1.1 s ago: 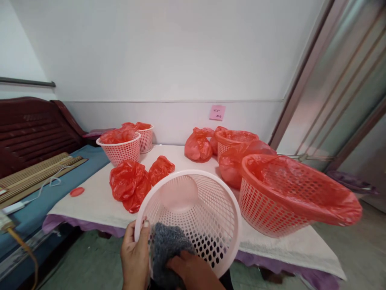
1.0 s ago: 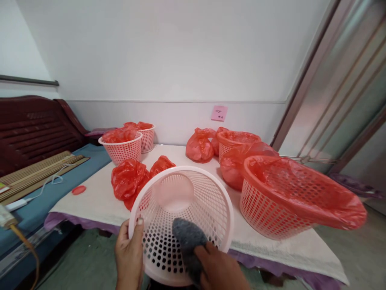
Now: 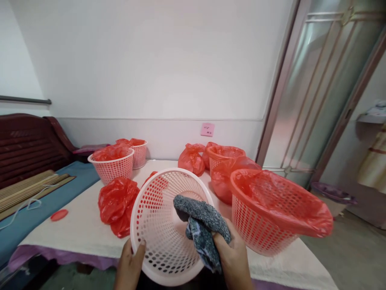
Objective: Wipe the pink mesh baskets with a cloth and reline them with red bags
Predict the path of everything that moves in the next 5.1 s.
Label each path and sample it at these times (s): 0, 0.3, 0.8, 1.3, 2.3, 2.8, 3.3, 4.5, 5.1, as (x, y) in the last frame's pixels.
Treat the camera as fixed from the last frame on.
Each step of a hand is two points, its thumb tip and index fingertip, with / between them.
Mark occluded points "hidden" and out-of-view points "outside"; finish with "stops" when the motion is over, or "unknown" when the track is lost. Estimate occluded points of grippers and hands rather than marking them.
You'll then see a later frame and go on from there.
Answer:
light pink mesh basket: (171, 226) (167, 215) (182, 192) (191, 191) (173, 188) (172, 183) (172, 190) (178, 192) (173, 186)
gray speckled cloth: (203, 228) (191, 208) (205, 176) (181, 190) (190, 190) (189, 196) (187, 203) (211, 195) (180, 204)
left hand: (145, 240)/(140, 234) (163, 260)/(166, 242) (176, 203)/(179, 205) (175, 202)/(176, 209) (157, 196)/(159, 195) (156, 195)/(160, 192) (174, 210)/(175, 201) (170, 204)/(167, 199) (166, 200)/(165, 199)
right hand: (213, 228)/(209, 217) (199, 206)/(196, 200) (213, 183)/(212, 179) (177, 206)/(173, 193) (195, 206)/(192, 198) unknown

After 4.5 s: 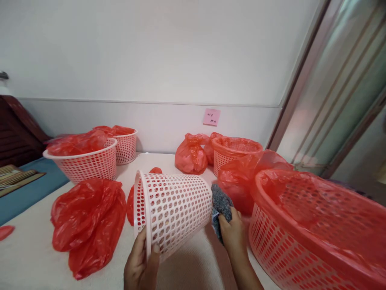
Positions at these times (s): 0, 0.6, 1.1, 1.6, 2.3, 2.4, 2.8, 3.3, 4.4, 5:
light pink mesh basket: (172, 209) (164, 199) (157, 210) (158, 207) (178, 207) (178, 205) (170, 201) (173, 207) (177, 206) (186, 209)
gray speckled cloth: (221, 208) (175, 224) (175, 235) (193, 225) (205, 206) (215, 202) (193, 215) (214, 211) (213, 220) (231, 210)
left hand: (156, 238)/(153, 222) (149, 228)/(149, 221) (139, 231)/(150, 215) (171, 252)/(173, 222) (165, 244)/(167, 235) (160, 241)/(159, 232) (152, 229)/(148, 217) (155, 230)/(158, 217) (189, 272)/(188, 234) (168, 232)/(170, 228)
right hand: (221, 212)/(220, 208) (181, 257)/(176, 242) (168, 272)/(169, 236) (177, 242)/(182, 243) (211, 222)/(212, 205) (219, 216)/(221, 200) (188, 246)/(187, 221) (213, 218)/(218, 206) (204, 230)/(215, 211) (229, 210)/(238, 201)

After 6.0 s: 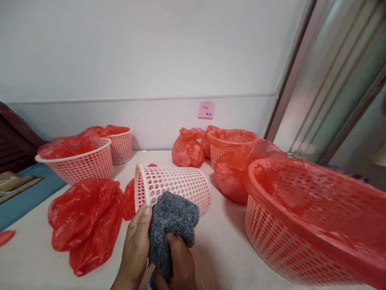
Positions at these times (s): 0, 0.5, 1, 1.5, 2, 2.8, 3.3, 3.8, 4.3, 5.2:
light pink mesh basket: (172, 195) (177, 192) (176, 191) (173, 198) (161, 201) (157, 201) (168, 194) (179, 194) (163, 201) (169, 192)
gray speckled cloth: (171, 226) (193, 216) (217, 206) (212, 203) (208, 197) (186, 221) (207, 204) (169, 219) (208, 205) (175, 225)
left hand: (149, 210)/(150, 205) (178, 205)/(183, 187) (179, 240)/(189, 227) (158, 216)/(157, 216) (138, 208)/(137, 204) (174, 225)/(176, 206) (171, 236)/(178, 226) (161, 222)/(156, 211) (145, 212)/(138, 199) (160, 212)/(160, 201)
right hand: (164, 262)/(170, 234) (181, 239)/(191, 217) (210, 213)/(214, 200) (208, 210)/(214, 197) (210, 211)/(214, 195) (175, 236)/(180, 230) (202, 212)/(206, 203) (170, 254)/(173, 224) (201, 213)/(204, 207) (161, 255)/(170, 229)

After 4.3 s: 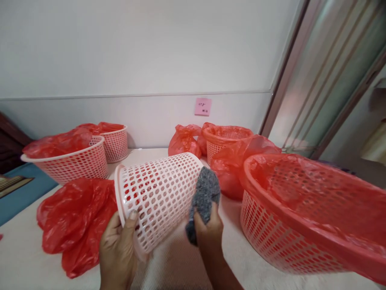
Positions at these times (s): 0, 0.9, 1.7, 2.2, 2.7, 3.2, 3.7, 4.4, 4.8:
light pink mesh basket: (158, 198) (165, 190) (172, 191) (164, 185) (167, 202) (167, 185) (157, 199) (170, 190) (170, 191)
gray speckled cloth: (204, 201) (171, 222) (219, 199) (152, 224) (219, 202) (156, 230) (175, 219) (217, 196) (153, 230)
left hand: (139, 210)/(132, 197) (154, 210)/(155, 199) (154, 224)/(152, 214) (138, 213)/(135, 209) (125, 209)/(132, 200) (132, 210)/(137, 209) (157, 224)/(166, 207) (150, 224)/(146, 213) (148, 220)/(143, 212)
right hand: (198, 210)/(201, 203) (157, 252)/(165, 226) (215, 198)/(219, 193) (157, 259)/(153, 230) (210, 200)/(215, 195) (153, 267)/(154, 239) (165, 250)/(168, 239) (215, 198)/(220, 191) (154, 264)/(150, 236)

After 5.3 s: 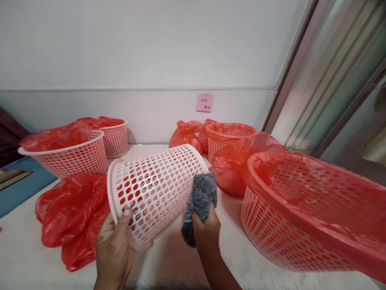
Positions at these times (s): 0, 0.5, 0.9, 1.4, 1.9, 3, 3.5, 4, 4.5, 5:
light pink mesh basket: (157, 192) (155, 185) (154, 192) (164, 190) (159, 192) (152, 188) (163, 192) (169, 189) (159, 192) (164, 193)
gray speckled cloth: (201, 203) (174, 222) (182, 213) (200, 209) (194, 210) (175, 241) (219, 208) (175, 214) (187, 215) (210, 217)
left hand: (133, 206)/(129, 196) (138, 203)/(137, 194) (165, 212)/(167, 197) (170, 236)/(180, 225) (143, 211)/(137, 198) (117, 202)/(123, 194) (129, 206)/(128, 197) (153, 221)/(157, 206) (175, 252)/(174, 212) (172, 241)/(180, 231)
right hand: (196, 212)/(197, 203) (163, 248)/(166, 225) (168, 237)/(170, 233) (190, 217)/(192, 215) (187, 216)/(188, 214) (173, 233)/(170, 221) (220, 197)/(220, 192) (169, 250)/(172, 221) (173, 239)/(188, 221) (203, 214)/(203, 211)

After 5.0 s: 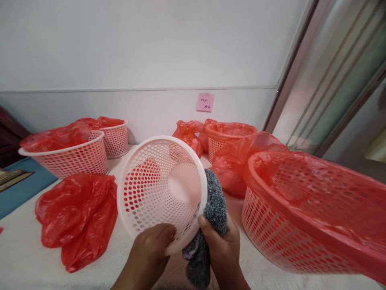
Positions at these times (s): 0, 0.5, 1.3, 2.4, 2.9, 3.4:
light pink mesh basket: (163, 193) (156, 191) (153, 184) (155, 194) (167, 189) (162, 188)
gray speckled cloth: (209, 217) (208, 201) hidden (202, 216) (207, 200) (158, 220)
left hand: (171, 242)/(180, 232) (120, 218)/(122, 219) (127, 208)/(131, 209) (171, 253)/(180, 222) (156, 226)/(156, 212) (131, 209)/(131, 198)
right hand: (202, 214)/(202, 212) (210, 206)/(210, 193) unknown

